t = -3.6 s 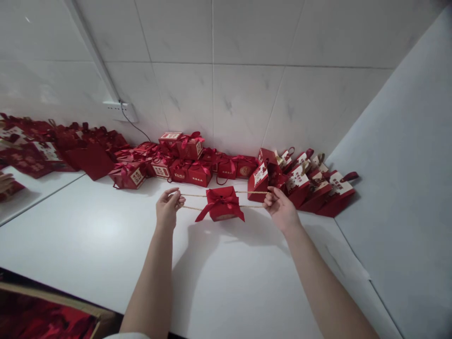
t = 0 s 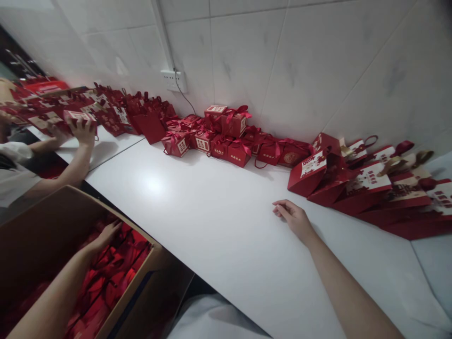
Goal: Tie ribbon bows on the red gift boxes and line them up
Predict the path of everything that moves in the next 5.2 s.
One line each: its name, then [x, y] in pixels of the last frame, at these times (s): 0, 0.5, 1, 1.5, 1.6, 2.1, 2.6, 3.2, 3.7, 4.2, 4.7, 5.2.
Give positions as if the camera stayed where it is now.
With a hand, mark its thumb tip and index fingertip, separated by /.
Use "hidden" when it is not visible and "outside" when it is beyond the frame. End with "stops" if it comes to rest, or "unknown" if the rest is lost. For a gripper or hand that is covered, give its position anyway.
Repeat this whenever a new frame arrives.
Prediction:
red gift box with ribbon bow and gold lettering: [238, 153] [238, 153] [238, 153] [242, 147] [242, 147] [239, 162] [245, 206] [250, 219] [256, 210] [262, 208] stops
right hand: [278, 206]/[275, 206] [277, 204]/[274, 205] [277, 203]/[273, 204] [276, 201]/[271, 202] [276, 201]/[271, 201] [276, 200]/[271, 201] [264, 217]/[263, 192] [250, 247]/[251, 212] [275, 202]/[271, 200] [285, 186]/[276, 189] [271, 199]/[273, 204] [275, 195]/[275, 205]

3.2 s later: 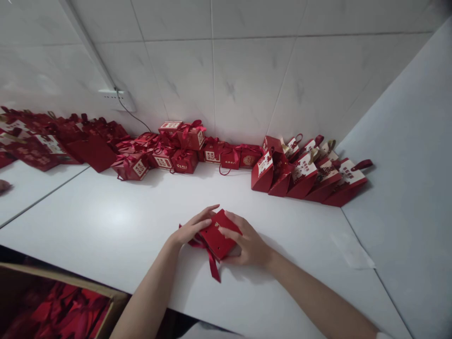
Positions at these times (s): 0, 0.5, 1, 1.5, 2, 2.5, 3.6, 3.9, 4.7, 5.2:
red gift box with ribbon bow and gold lettering: [220, 235] [225, 223] [228, 221] [229, 221] [230, 221] [231, 221] [232, 221] [232, 222] [237, 224] [238, 228]
left hand: [209, 220]/[220, 208] [208, 210]/[219, 211] [220, 209]/[222, 206] [228, 215]/[228, 214] [229, 217]/[228, 217] [229, 218]/[229, 218] [228, 219]/[230, 219] [227, 220]/[229, 219] [225, 218]/[224, 216] [222, 212]/[221, 214]
right hand: [226, 264]/[220, 228] [241, 210]/[238, 208] [244, 195]/[238, 198] [235, 209]/[238, 213] [237, 205]/[239, 214] [237, 209]/[240, 218] [235, 213]/[245, 219] [237, 209]/[243, 215] [239, 205]/[246, 216] [242, 205]/[244, 217]

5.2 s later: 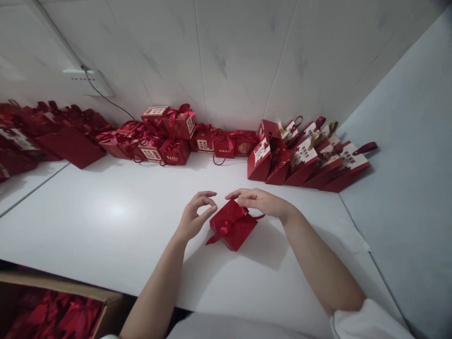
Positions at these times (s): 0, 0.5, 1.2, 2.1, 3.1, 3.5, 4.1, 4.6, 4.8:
left hand: [216, 208]/[215, 210] [223, 235]/[220, 222] [224, 228]/[222, 223] [224, 223]/[218, 221] [224, 223]/[217, 232] [219, 211]/[210, 223] [218, 211]/[208, 223] [224, 220]/[213, 225] [226, 225]/[220, 225]
right hand: [237, 201]/[239, 213] [239, 203]/[251, 210] [238, 204]/[249, 211] [239, 204]/[250, 212] [237, 220]/[247, 225] [238, 219]/[244, 225] [240, 218]/[245, 224] [241, 216]/[246, 223] [238, 208]/[236, 217]

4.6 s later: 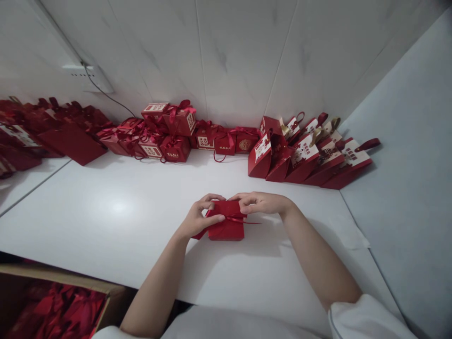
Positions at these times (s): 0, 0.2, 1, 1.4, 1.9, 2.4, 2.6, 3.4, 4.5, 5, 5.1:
left hand: [223, 216]/[212, 221] [225, 221]/[219, 220] [218, 211]/[209, 221] [217, 212]/[207, 217] [216, 204]/[217, 208] [213, 202]/[219, 196] [213, 201]/[220, 196] [216, 205]/[214, 215] [215, 203]/[214, 214] [226, 212]/[211, 216] [227, 213]/[211, 216]
right hand: [241, 212]/[245, 219] [237, 204]/[235, 213] [231, 218]/[230, 221] [231, 223]/[231, 223] [229, 218]/[225, 219] [221, 218]/[224, 220] [222, 216]/[224, 217] [223, 217]/[224, 218] [224, 219]/[225, 217] [239, 214]/[242, 216] [236, 209]/[242, 213]

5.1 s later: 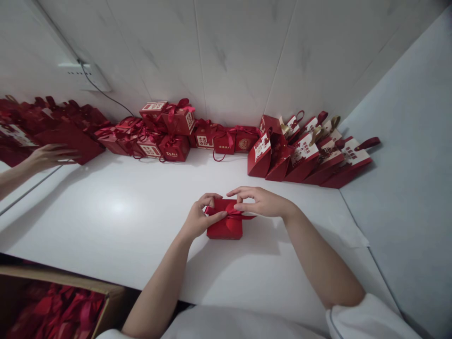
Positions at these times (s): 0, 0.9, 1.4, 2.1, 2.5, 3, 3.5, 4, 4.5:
left hand: [226, 213]/[210, 216] [226, 211]/[213, 213] [216, 206]/[218, 196] [228, 212]/[224, 202] [204, 212]/[205, 216] [207, 234]/[202, 238] [223, 207]/[224, 195] [229, 211]/[226, 195] [225, 205]/[218, 190]
right hand: [236, 209]/[241, 213] [238, 196]/[234, 192] [248, 213]/[250, 217] [242, 237]/[245, 245] [234, 229]/[230, 225] [218, 230]/[205, 221] [235, 229]/[228, 234] [242, 244]/[240, 252] [240, 270]/[238, 267]

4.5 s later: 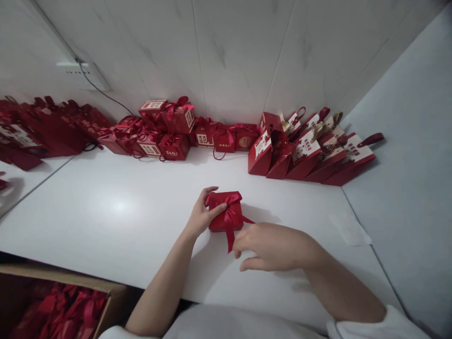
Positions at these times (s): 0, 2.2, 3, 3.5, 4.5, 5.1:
red gift box with ribbon bow and gold lettering: [225, 212] [223, 176] [225, 171] [218, 178] [214, 173] [215, 173]
left hand: [226, 204]/[218, 188] [216, 185]/[217, 175] [213, 181]/[213, 171] [212, 181]/[216, 176] [203, 175]/[221, 179] [202, 177]/[220, 180]
right hand: [241, 269]/[238, 266] [235, 191]/[235, 171] [233, 187]/[244, 166] [234, 187]/[233, 169] [238, 186]/[232, 174] [242, 183]/[231, 175]

